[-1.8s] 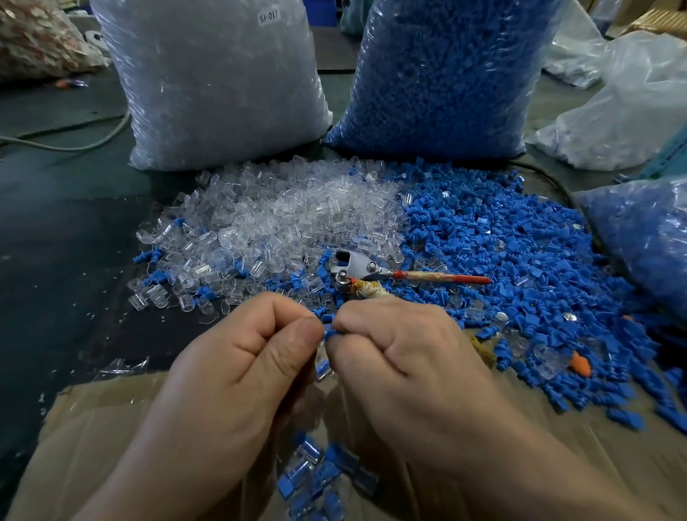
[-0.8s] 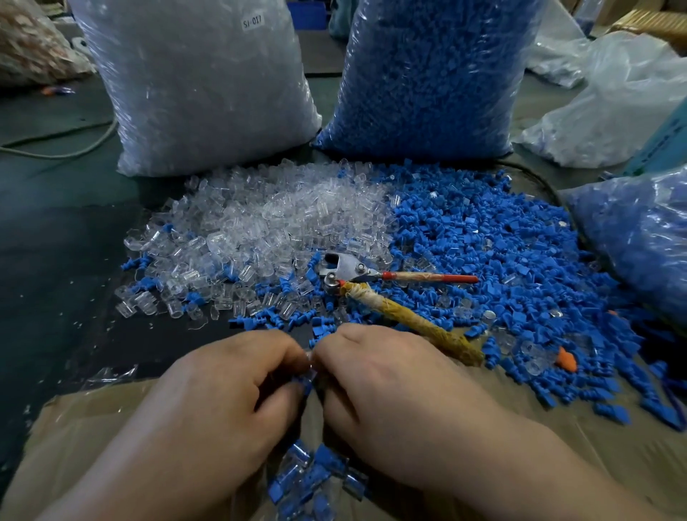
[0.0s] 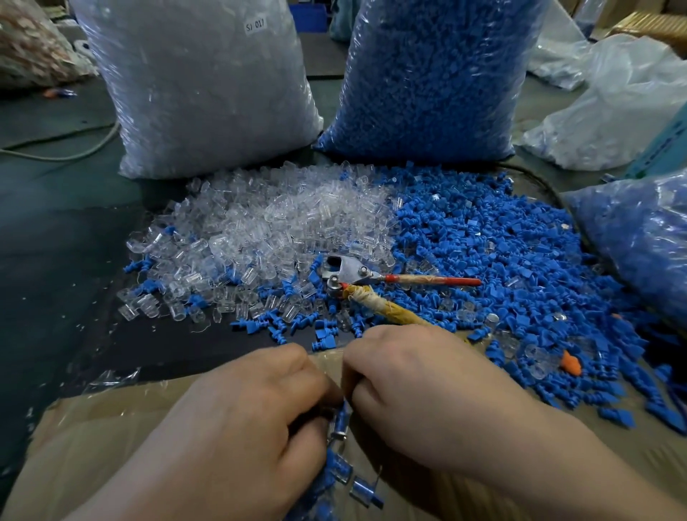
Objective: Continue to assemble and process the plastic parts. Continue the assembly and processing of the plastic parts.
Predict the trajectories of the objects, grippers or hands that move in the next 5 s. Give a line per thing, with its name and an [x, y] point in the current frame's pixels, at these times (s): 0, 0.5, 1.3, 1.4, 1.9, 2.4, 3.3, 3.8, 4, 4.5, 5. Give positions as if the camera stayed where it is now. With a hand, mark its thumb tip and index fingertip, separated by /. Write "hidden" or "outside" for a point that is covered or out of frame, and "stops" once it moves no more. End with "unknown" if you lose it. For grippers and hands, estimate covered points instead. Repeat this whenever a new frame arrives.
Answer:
metal cutters with red and yellow handles: [361, 280] [361, 280] [361, 280] [361, 280] [361, 280] [361, 280] [360, 279] [367, 269] [356, 270] [338, 309] [338, 314]
assembled blue and clear plastic part: hidden hidden hidden hidden hidden [306, 321] [304, 322] [289, 310] [285, 305] [282, 309] [283, 315]
left hand: [326, 415]/[340, 405] [298, 337]/[288, 307] [298, 346]/[294, 308] [297, 356]/[298, 321] [285, 311]/[296, 309] [305, 332]/[305, 302] [304, 330]/[300, 312] [284, 325]/[287, 305] [276, 322]/[282, 298] [273, 324]/[281, 298] [275, 329]/[286, 301]
right hand: [339, 373]/[356, 386] [303, 327]/[317, 323] [314, 315]/[299, 296] [313, 318]/[297, 289] [333, 289]/[324, 282] [315, 321]/[296, 310] [371, 308]/[383, 248] [379, 303]/[390, 270] [382, 311]/[366, 265] [366, 346]/[350, 296] [352, 350]/[361, 341]

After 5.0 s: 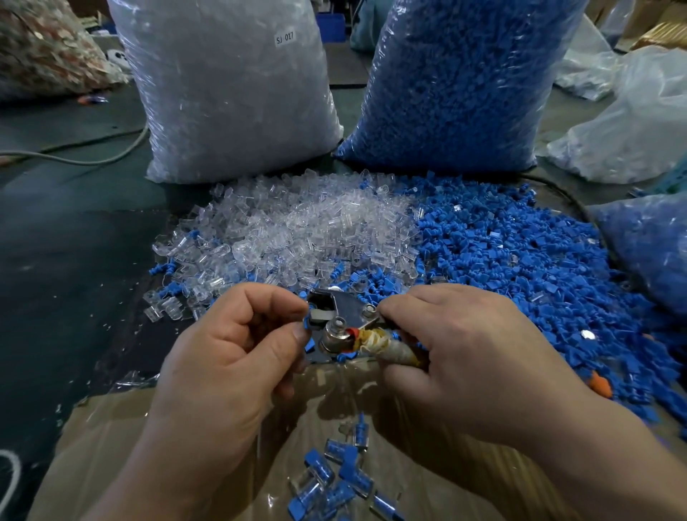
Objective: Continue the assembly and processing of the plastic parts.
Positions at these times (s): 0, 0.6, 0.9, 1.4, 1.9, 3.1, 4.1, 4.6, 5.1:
metal cutters with red and yellow handles: [367, 327] [374, 301] [379, 288] stops
assembled blue and clear plastic part: [307, 323] [330, 344] [341, 339] [354, 346] [348, 411] [329, 400] stops
assembled blue and clear plastic part: hidden hidden hidden hidden hidden hidden [345, 330] [345, 334] [341, 343]
left hand: [303, 339]/[315, 311] [325, 344]/[333, 328] [329, 340]/[341, 319] [373, 381]/[346, 353] [341, 431]/[350, 406] [326, 339]/[318, 319] [347, 368]/[338, 328] [367, 390]/[341, 333] [340, 357]/[338, 319]
right hand: [378, 363]/[385, 354] [363, 332]/[373, 300] [352, 344]/[365, 355] [354, 364]/[390, 395] [341, 410]/[354, 402] [334, 320]/[352, 324] [346, 342]/[340, 327] [347, 338]/[350, 334] [340, 354]/[321, 326]

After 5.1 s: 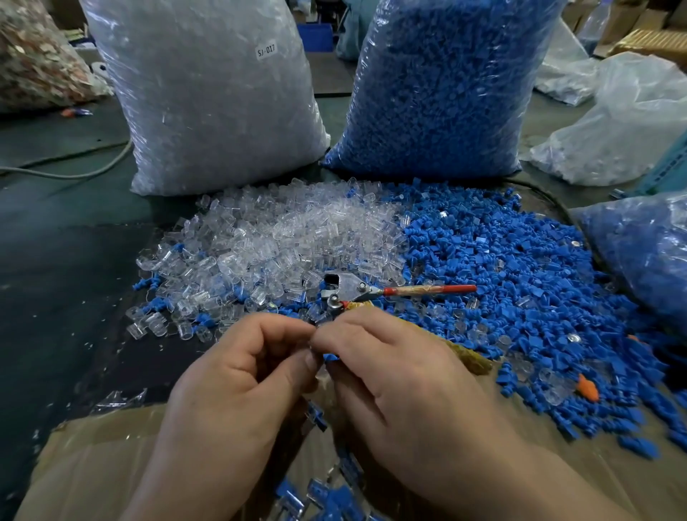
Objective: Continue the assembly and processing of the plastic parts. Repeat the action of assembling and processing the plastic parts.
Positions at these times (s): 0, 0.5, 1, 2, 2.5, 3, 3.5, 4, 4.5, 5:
metal cutters with red and yellow handles: [361, 295] [362, 299] [335, 325] [364, 303] [360, 295] stops
assembled blue and clear plastic part: [325, 356] [296, 334] [279, 327] [283, 336] [319, 351] [331, 347] [329, 421] hidden hidden hidden
clear plastic housing: hidden hidden hidden hidden hidden hidden hidden hidden [288, 334] [275, 324]
left hand: [324, 370]/[322, 331] [292, 348]/[295, 330] [282, 339]/[281, 317] [278, 343]/[282, 326] [316, 357]/[324, 334] [339, 368]/[326, 358] [324, 423]/[336, 413] [286, 342]/[279, 296] [295, 337]/[285, 332] [280, 337]/[287, 312]
right hand: [324, 366]/[305, 338] [374, 333]/[383, 281] [366, 367]/[352, 307] [370, 336]/[378, 285] [319, 365]/[337, 363] [322, 374]/[347, 404] [329, 397]/[328, 391] [309, 363]/[324, 329] [340, 341]/[345, 342] [340, 331]/[336, 333]

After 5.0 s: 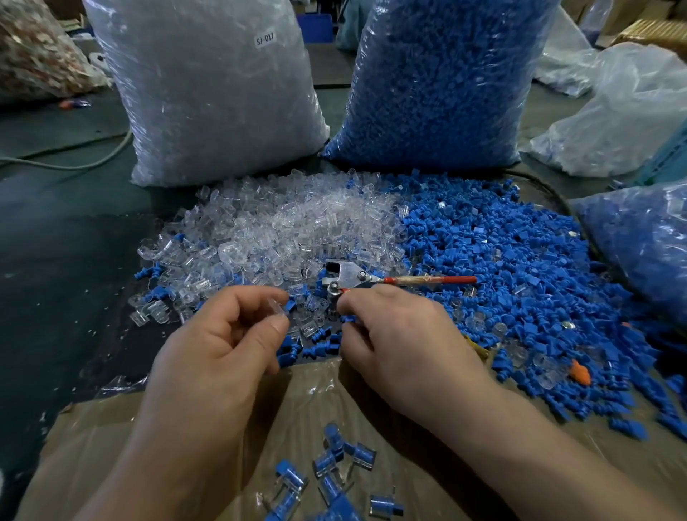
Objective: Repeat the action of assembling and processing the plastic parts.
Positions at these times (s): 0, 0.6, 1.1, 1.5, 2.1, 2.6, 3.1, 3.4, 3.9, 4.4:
metal cutters with red and yellow handles: [361, 280] [361, 280] [361, 280] [361, 280] [361, 280] [357, 286] [359, 287] [334, 303] [336, 311] [336, 319]
clear plastic housing: [276, 309] [307, 323] [309, 323] [318, 329] hidden hidden hidden hidden hidden hidden
blue plastic plug: hidden [334, 321] [324, 327] [326, 332] [311, 345] [294, 326] [284, 316] [274, 307] [273, 306] [283, 312]
left hand: [281, 322]/[288, 297] [323, 346]/[311, 307] [314, 350]/[315, 309] [316, 361]/[316, 325] [339, 359]/[322, 329] [297, 340]/[296, 328] [286, 329]/[286, 312] [273, 323]/[276, 299] [267, 325]/[274, 300] [279, 331]/[282, 305]
right hand: [339, 317]/[336, 319] [333, 330]/[327, 319] [327, 331]/[314, 323] [328, 337]/[324, 328] [317, 358]/[299, 343] [360, 324]/[364, 264] [366, 312]/[372, 273] [360, 339]/[351, 284] [358, 350]/[345, 292] [342, 355]/[341, 309]

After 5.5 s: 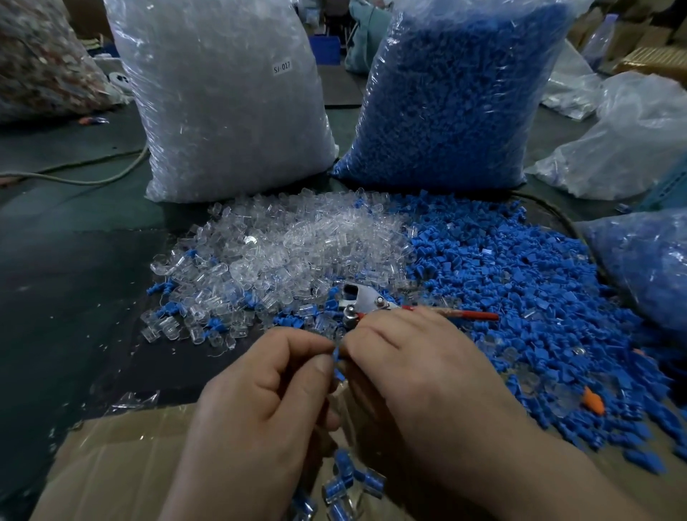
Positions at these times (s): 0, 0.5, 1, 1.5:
blue plastic plug: [336, 353] [344, 368] [350, 460] hidden
left hand: [332, 363]/[345, 350] [334, 390]/[337, 380] [342, 453]/[352, 447] [339, 386]/[351, 373]
right hand: [343, 364]/[347, 362] [346, 371]/[357, 407] [338, 431]/[349, 436] [334, 373]/[340, 376]

